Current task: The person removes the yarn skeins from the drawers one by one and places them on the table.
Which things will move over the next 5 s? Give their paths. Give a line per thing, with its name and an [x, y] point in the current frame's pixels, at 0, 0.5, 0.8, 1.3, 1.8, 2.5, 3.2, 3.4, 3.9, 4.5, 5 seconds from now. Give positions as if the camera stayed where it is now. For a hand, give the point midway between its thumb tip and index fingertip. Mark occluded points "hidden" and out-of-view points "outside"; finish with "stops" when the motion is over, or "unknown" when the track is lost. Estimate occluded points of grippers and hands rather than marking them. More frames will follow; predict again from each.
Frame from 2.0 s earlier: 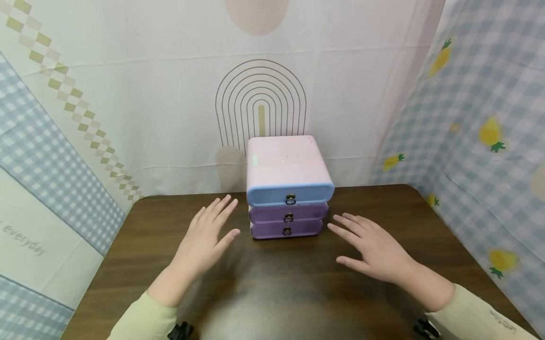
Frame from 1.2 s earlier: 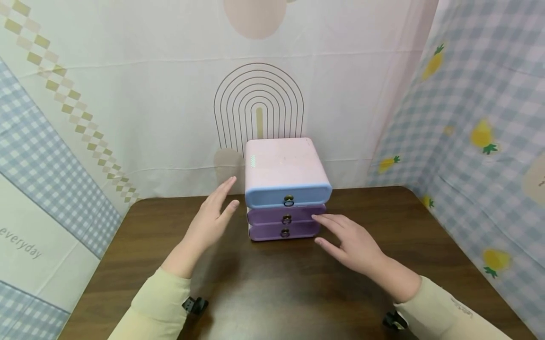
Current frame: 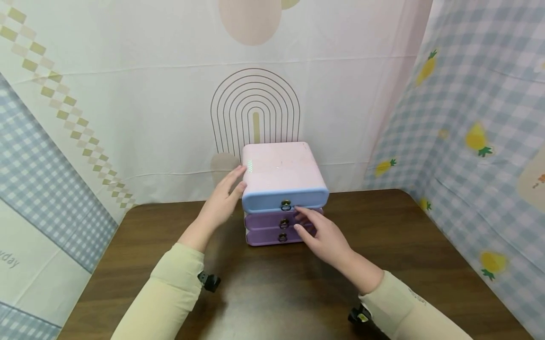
blue plastic drawer: [285, 201] [285, 201] [285, 201] [285, 201] [285, 201] [285, 203] [287, 213] [288, 217] [289, 230] [291, 235] [292, 237]
right hand: [295, 217] [292, 216] [289, 215] [284, 212] [285, 212] [286, 215] [288, 225] [288, 229] [290, 241] [292, 245] [294, 247]

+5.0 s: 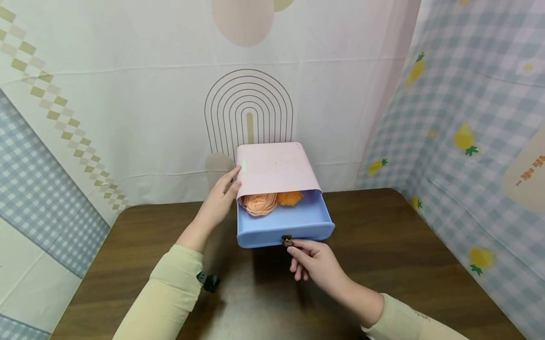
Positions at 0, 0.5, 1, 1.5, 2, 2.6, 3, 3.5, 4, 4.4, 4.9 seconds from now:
blue plastic drawer: [286, 236] [286, 244] [287, 249] [287, 252] [288, 252] [288, 257] stops
right hand: [288, 246] [288, 255] [289, 262] [290, 266] [290, 265] [292, 270] [292, 273] [298, 273] [311, 277] [319, 272] [329, 245]

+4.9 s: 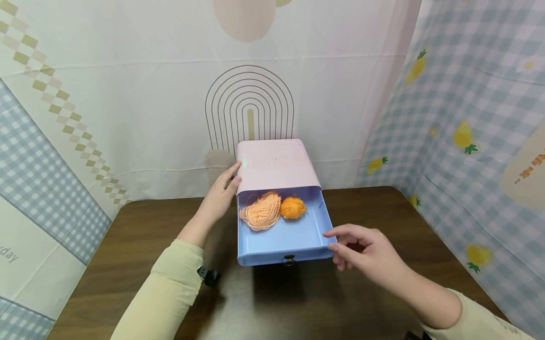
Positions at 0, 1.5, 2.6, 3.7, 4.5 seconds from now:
right hand: [329, 242] [301, 210] [294, 211] [295, 212] [297, 204]

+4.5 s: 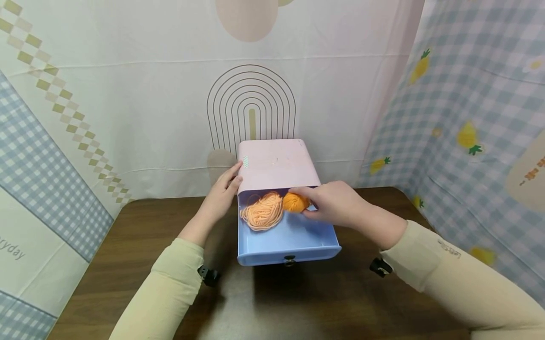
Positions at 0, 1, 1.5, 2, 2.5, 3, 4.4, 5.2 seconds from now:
small orange yarn ball: [295, 202] [325, 187] [339, 189] [344, 201] [343, 217] [346, 228] stops
right hand: [298, 204] [327, 189] [342, 191] [347, 204] [347, 219] [349, 229] [351, 225] [349, 208]

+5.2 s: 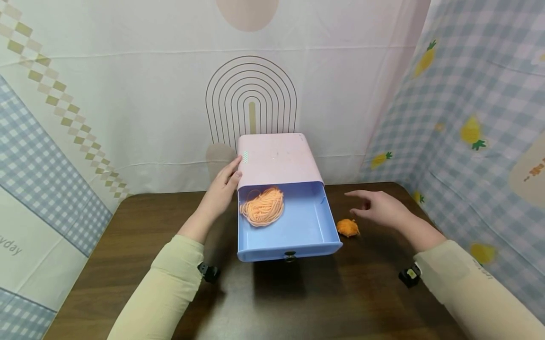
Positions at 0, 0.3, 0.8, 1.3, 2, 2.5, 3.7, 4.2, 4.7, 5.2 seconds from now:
right hand: [350, 204] [346, 198] [339, 185] [326, 183] [299, 196] [289, 204] [274, 207] stops

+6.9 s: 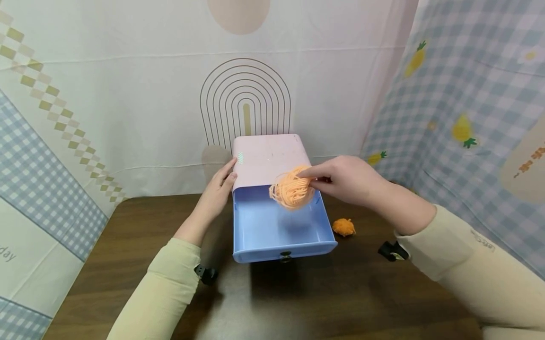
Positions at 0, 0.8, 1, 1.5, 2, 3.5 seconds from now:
peach yarn skein: [294, 189] [333, 177] [340, 181] [353, 198] [364, 214] [368, 225]
right hand: [307, 184] [348, 173] [355, 176] [365, 192] [373, 208] [374, 221]

